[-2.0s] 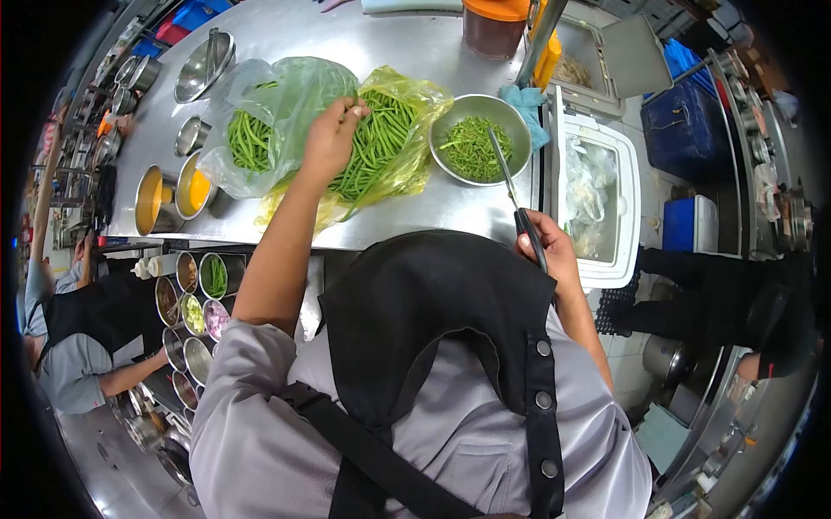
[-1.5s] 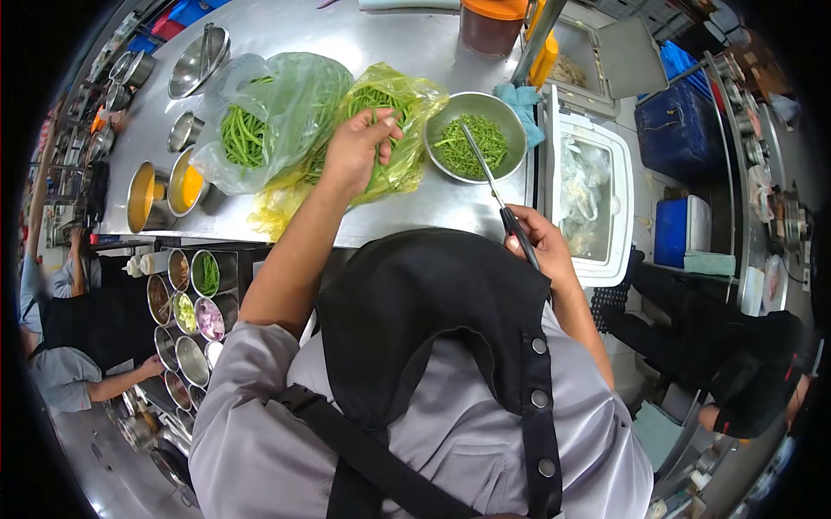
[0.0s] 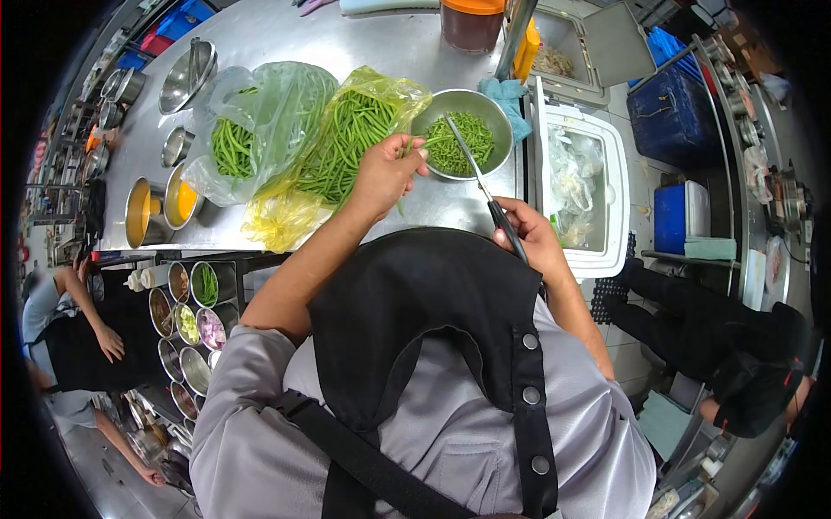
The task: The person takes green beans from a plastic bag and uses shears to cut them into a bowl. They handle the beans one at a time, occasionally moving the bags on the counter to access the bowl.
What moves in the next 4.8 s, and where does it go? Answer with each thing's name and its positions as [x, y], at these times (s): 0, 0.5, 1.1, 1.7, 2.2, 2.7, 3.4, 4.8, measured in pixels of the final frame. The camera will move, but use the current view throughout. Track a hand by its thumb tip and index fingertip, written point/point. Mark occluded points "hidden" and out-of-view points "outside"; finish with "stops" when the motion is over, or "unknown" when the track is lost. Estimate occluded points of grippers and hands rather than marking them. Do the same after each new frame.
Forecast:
small bunch of green beans: [406, 162] [405, 150] [409, 153] [409, 153] [407, 154] [407, 154] [386, 121] [387, 124]
left hand: [425, 153]/[424, 146] [424, 145]/[421, 138] [431, 152]/[430, 147] [427, 151]/[426, 139] [416, 154]/[424, 136] [429, 150]/[425, 128] [383, 108]/[384, 99] [370, 115]/[370, 105]

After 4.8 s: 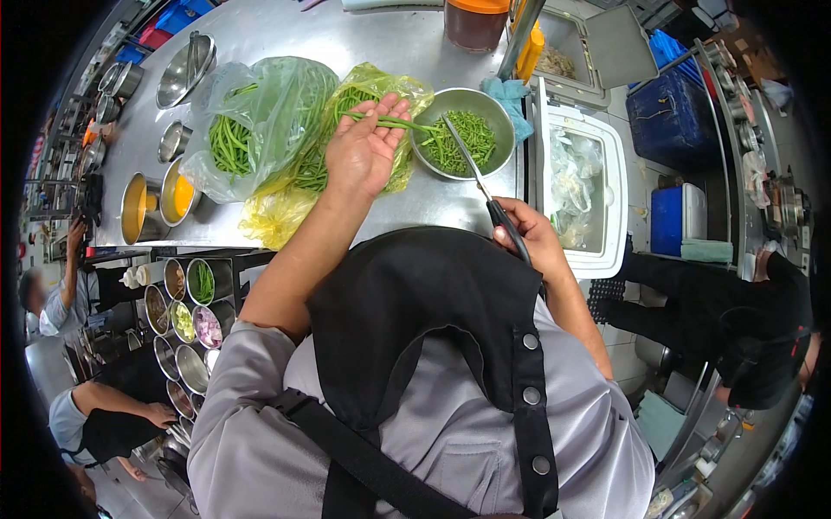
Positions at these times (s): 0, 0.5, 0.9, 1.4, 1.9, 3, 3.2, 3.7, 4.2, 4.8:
black and red kitchen shears: [487, 196] [482, 200] [478, 198] [484, 195] [486, 181] [480, 183] [497, 177] [530, 202] [549, 195] [560, 197]
small bunch of green beans: [390, 122] [387, 120] [388, 126] [385, 114] [398, 117] [395, 104] [400, 118] hidden hidden [448, 120]
left hand: [372, 112]/[373, 103] [368, 111]/[366, 104] [376, 116]/[371, 110] [367, 104]/[363, 100] [388, 104]/[389, 98] [384, 94]/[381, 88] [385, 91]/[389, 85] [445, 125]/[448, 120] [443, 122]/[444, 115] [466, 123]/[459, 120]
right hand: [491, 234]/[489, 207] [488, 242]/[488, 206] [485, 244]/[488, 204] [499, 231]/[489, 203] [499, 216]/[486, 192] [486, 216]/[480, 190] [498, 209]/[493, 190] [538, 234]/[529, 213] [559, 227]/[546, 207] [572, 229]/[556, 208]

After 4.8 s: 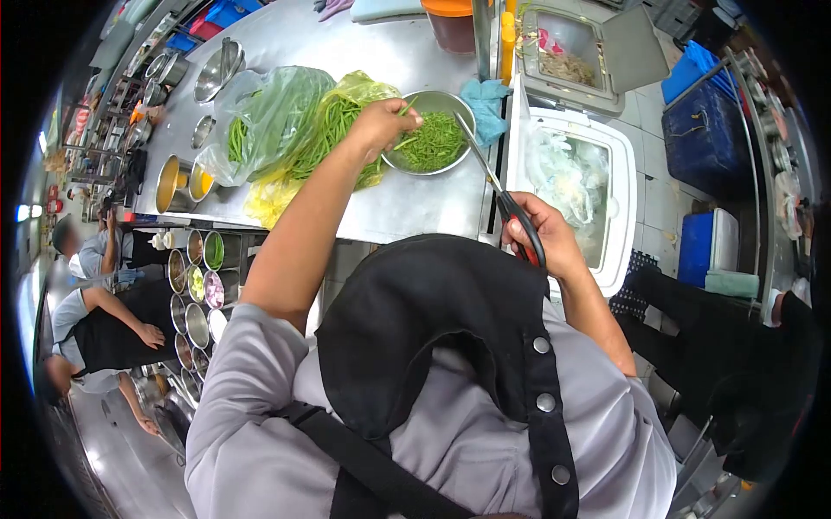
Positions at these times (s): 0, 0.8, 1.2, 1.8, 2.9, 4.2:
black and red kitchen shears: [499, 191] [483, 188] [466, 180] [438, 203] [437, 206] [454, 179]
small bunch of green beans: [404, 119] [388, 163] [275, 152] hidden hidden hidden
left hand: [420, 121]/[416, 119] [405, 133]/[403, 130] [284, 133]/[284, 132] [269, 187]/[268, 175] [328, 184]/[327, 159] [310, 163]/[305, 150]
right hand: [507, 224]/[500, 203] [494, 214]/[484, 203] [466, 221]/[472, 194] [425, 241]/[445, 212] [426, 249]/[448, 209] [443, 226]/[459, 182]

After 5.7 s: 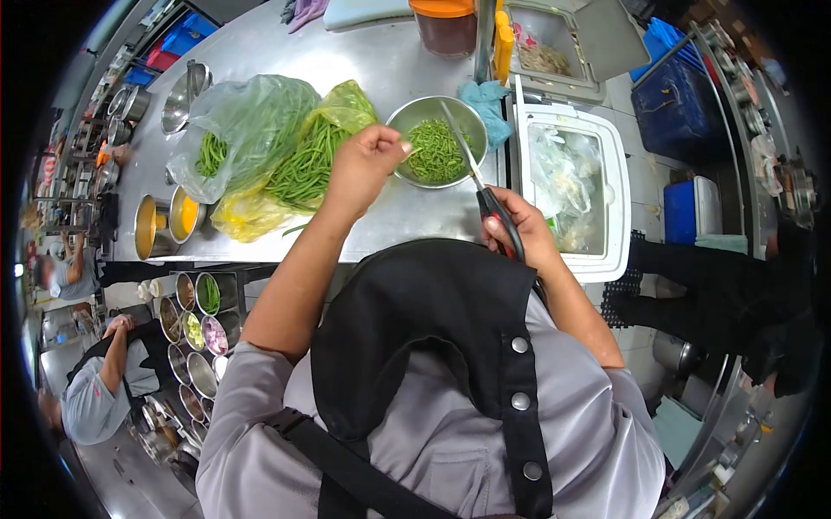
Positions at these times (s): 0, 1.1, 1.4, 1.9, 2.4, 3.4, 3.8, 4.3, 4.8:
black and red kitchen shears: [479, 186] [476, 186] [445, 194] [464, 191] [473, 184] [478, 193] [467, 198] [472, 191] [472, 189]
green bean: [397, 143] [262, 196] [317, 167] [379, 144] hidden hidden hidden hidden hidden
green bean: [296, 228] [296, 228] [296, 228] [296, 228] [319, 228] [386, 145] [383, 143] [364, 159] hidden
left hand: [407, 147]/[402, 145] [265, 191]/[263, 187] [323, 160]/[320, 157] [391, 140]/[390, 134] [316, 235]/[312, 224] [393, 158]/[397, 146] [368, 146]/[361, 138] [367, 155]/[364, 145] [195, 149]/[187, 144]
right hand: [483, 223]/[480, 193] [478, 227]/[479, 192] [461, 244]/[453, 192] [471, 236]/[465, 195] [475, 225]/[476, 189] [481, 233]/[475, 200] [484, 243]/[472, 200] [476, 231]/[477, 200] [477, 226]/[477, 195]

